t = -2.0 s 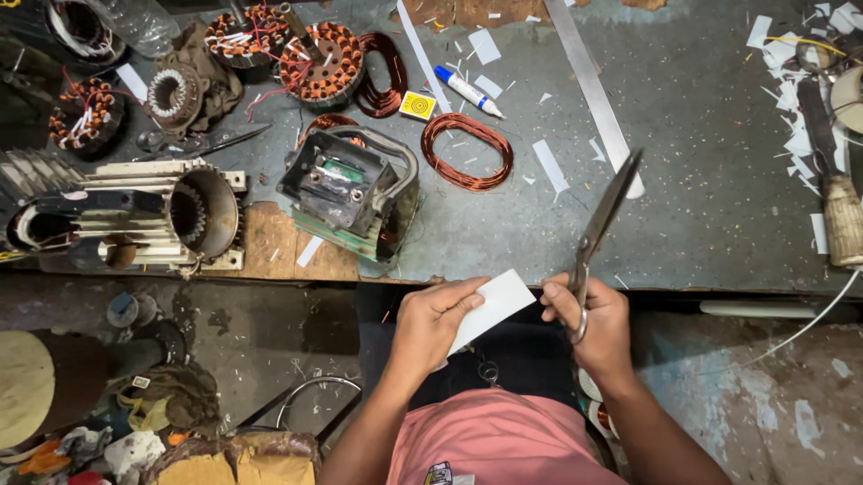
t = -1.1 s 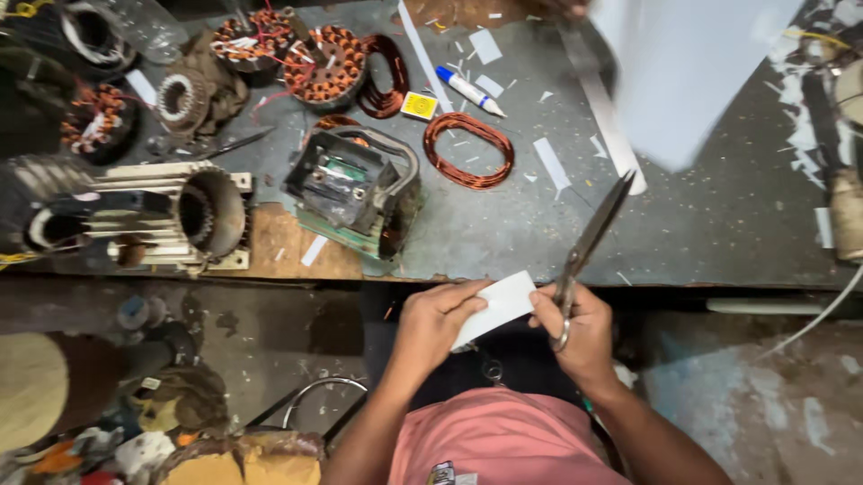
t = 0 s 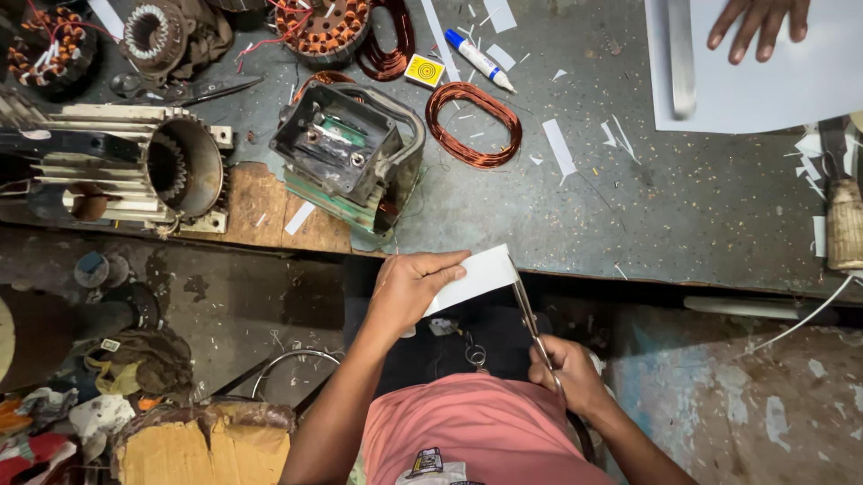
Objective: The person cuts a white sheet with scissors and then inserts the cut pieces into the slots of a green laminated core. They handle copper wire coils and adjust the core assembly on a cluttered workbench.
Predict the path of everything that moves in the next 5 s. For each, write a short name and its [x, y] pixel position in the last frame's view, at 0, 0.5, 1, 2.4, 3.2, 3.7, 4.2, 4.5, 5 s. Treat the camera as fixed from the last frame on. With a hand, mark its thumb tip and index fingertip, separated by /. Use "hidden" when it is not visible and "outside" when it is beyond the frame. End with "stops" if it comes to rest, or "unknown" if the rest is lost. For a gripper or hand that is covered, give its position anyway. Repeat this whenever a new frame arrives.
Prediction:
large metal scissors: [529, 321] [528, 320] [571, 315] [523, 302] [521, 289] [576, 240] [604, 213] [595, 222] [548, 272]
wide white paper strip: [473, 279] [474, 281] [484, 292] [466, 260] [471, 263] [518, 302] [536, 277] [518, 279] [482, 248]
left hand: [463, 272]/[462, 253] [462, 276]/[463, 258] [471, 285]/[473, 255] [464, 246]/[463, 228] [471, 250]/[472, 232] [516, 309]/[522, 289] [517, 307]/[523, 279] [499, 290]/[504, 269] [472, 243]/[473, 221]
right hand: [529, 368]/[541, 368] [528, 367]/[534, 367] [561, 362]/[567, 367] [526, 351]/[526, 341] [520, 332]/[526, 339] [543, 277]/[546, 268] [559, 246]/[566, 242] [561, 258]/[564, 255] [550, 315]/[530, 300]

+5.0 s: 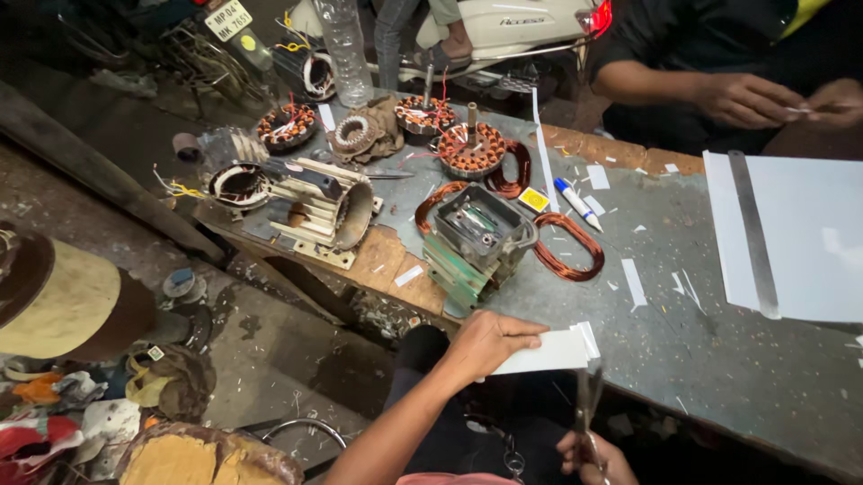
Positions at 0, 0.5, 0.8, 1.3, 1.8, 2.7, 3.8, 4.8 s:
wide white paper strip: [545, 352] [546, 352] [545, 346] [551, 355] [550, 359] [556, 363] [549, 369] [547, 362]
left hand: [539, 344]/[542, 328] [541, 344]/[544, 329] [537, 338]/[540, 325] [546, 348]/[550, 333] [550, 350]/[552, 336] [558, 352]/[563, 336] [558, 355]/[554, 345] [533, 351]/[537, 340]
right hand: [578, 467]/[560, 444] [569, 455]/[561, 443] [567, 456]/[565, 438] [573, 472]/[573, 454] [569, 460]/[578, 463] [569, 472]/[578, 466] [563, 461]/[570, 467] [572, 479]/[571, 468]

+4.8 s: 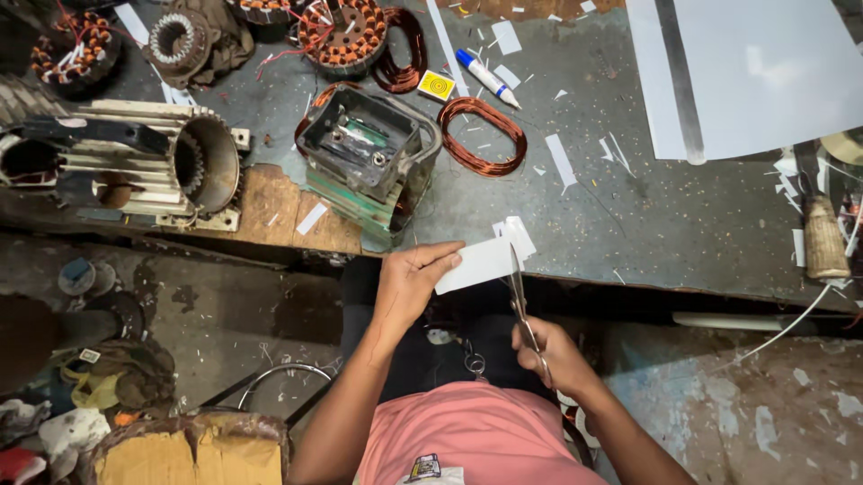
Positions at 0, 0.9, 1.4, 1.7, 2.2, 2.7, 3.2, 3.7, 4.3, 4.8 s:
large metal scissors: [520, 307] [522, 307] [520, 302] [520, 310] [518, 308] [554, 310] [550, 278] [603, 182] [506, 54] [507, 80]
wide white paper strip: [475, 265] [484, 265] [483, 263] [486, 264] [485, 268] [456, 333] [118, 303] hidden hidden [307, 124]
left hand: [458, 259]/[460, 244] [472, 255]/[473, 242] [471, 257]/[472, 242] [476, 256]/[476, 240] [481, 257]/[481, 242] [453, 341]/[459, 297] [177, 311]/[165, 297] [290, 84]/[301, 97] [267, 92]/[272, 65] [291, 117]/[271, 70]
right hand: [522, 358]/[520, 348] [519, 353]/[520, 348] [516, 348]/[524, 350] [520, 361]/[520, 350] [513, 349]/[521, 349] [528, 356]/[541, 349] [532, 318]/[535, 309] [586, 244]/[586, 202] [525, 79]/[530, 61] [547, 147]/[539, 134]

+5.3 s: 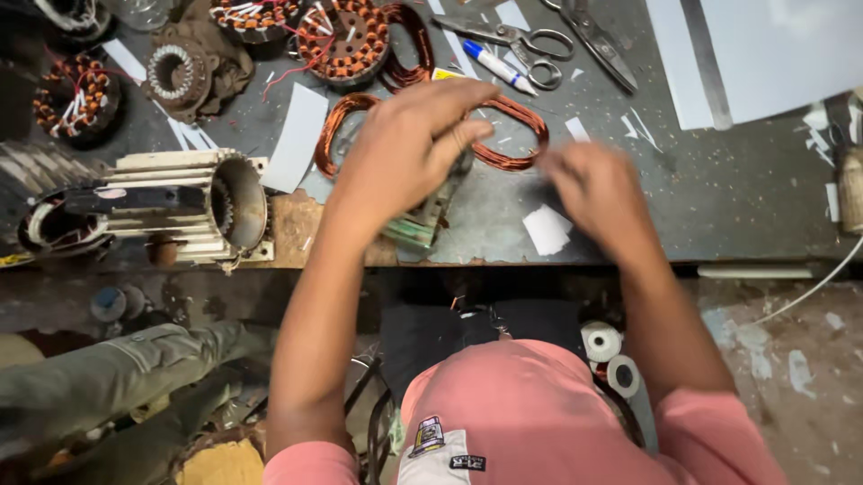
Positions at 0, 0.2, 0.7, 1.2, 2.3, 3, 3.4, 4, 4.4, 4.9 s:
green finned motor core: [411, 189] [418, 183] [412, 174] [413, 175] [401, 209] [407, 205] [407, 205] [407, 205] [408, 205] [377, 236]
oval copper wire coil: [507, 132] [503, 128] [528, 140] [538, 149] stops
small white paper piece: hidden hidden hidden [568, 224] [592, 253] [469, 315] [473, 318] [465, 312] [444, 232] hidden
left hand: [491, 125]/[489, 85] [489, 118]/[489, 86] [480, 119]/[478, 87] [417, 238]/[443, 122] [435, 330]/[404, 290] [456, 320]/[452, 305] [457, 332]/[456, 312] [433, 317]/[435, 311] [350, 225]/[359, 215] [331, 259]/[327, 255]
right hand: [545, 167]/[546, 160] [512, 120]/[518, 97] [548, 137]/[547, 117] [587, 229]/[576, 214] [615, 253]/[614, 247] [485, 324]/[482, 300] [483, 321]/[484, 300] [483, 311]/[481, 303] [457, 241]/[456, 235] [447, 250]/[446, 241]

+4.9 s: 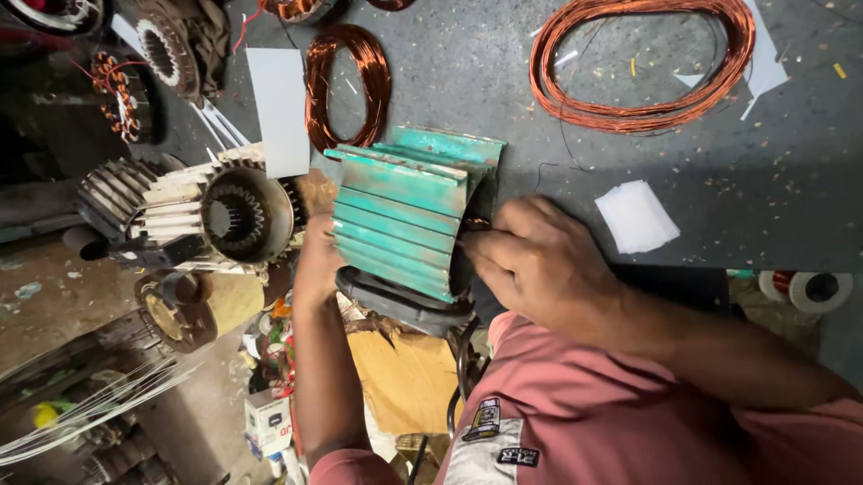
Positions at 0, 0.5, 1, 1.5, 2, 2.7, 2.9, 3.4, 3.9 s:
green finned motor core: [405, 226] [402, 227] [399, 231] [385, 228] [399, 225] [396, 234] [393, 242] [392, 249] [395, 235]
left hand: [373, 244]/[372, 235] [366, 239]/[371, 224] [368, 231]/[368, 205] [342, 214]/[352, 204] [366, 217]/[354, 168] [387, 230]/[386, 205] [390, 237]/[388, 213] [389, 243]/[385, 212] [396, 233]/[392, 206]
right hand: [480, 262]/[478, 248] [479, 259]/[482, 244] [494, 265]/[474, 242] [499, 274]/[470, 246] [518, 238]/[495, 216] [494, 213]/[478, 203] [501, 254]/[469, 247] [479, 262]/[473, 249] [530, 197]/[532, 188]

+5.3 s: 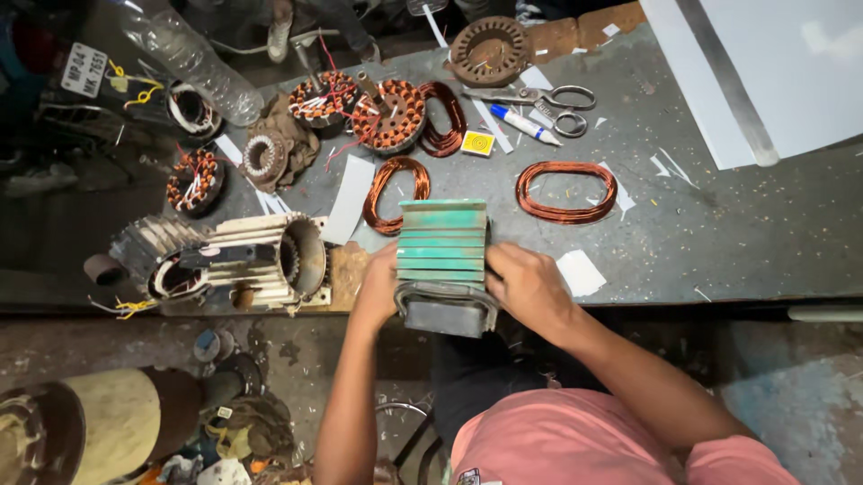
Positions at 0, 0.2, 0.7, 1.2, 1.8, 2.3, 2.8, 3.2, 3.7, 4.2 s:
green finned motor core: [442, 261] [440, 257] [441, 257] [437, 269] [447, 264] [467, 270] [471, 268] [481, 247] [475, 257] [471, 265]
left hand: [427, 274]/[427, 251] [416, 260]/[415, 233] [403, 238]/[396, 194] [399, 267]/[405, 255] [414, 245]/[426, 236] [429, 263]/[442, 243] [447, 275]/[443, 252] [440, 240]/[454, 219] [443, 263]/[451, 245] [446, 267]/[452, 243]
right hand: [483, 276]/[489, 260] [484, 268]/[495, 226] [479, 261]/[490, 194] [490, 266]/[495, 246] [496, 265]/[497, 246] [510, 265]/[497, 241] [495, 263]/[492, 227] [515, 238]/[500, 222] [507, 257]/[495, 231] [504, 263]/[493, 234]

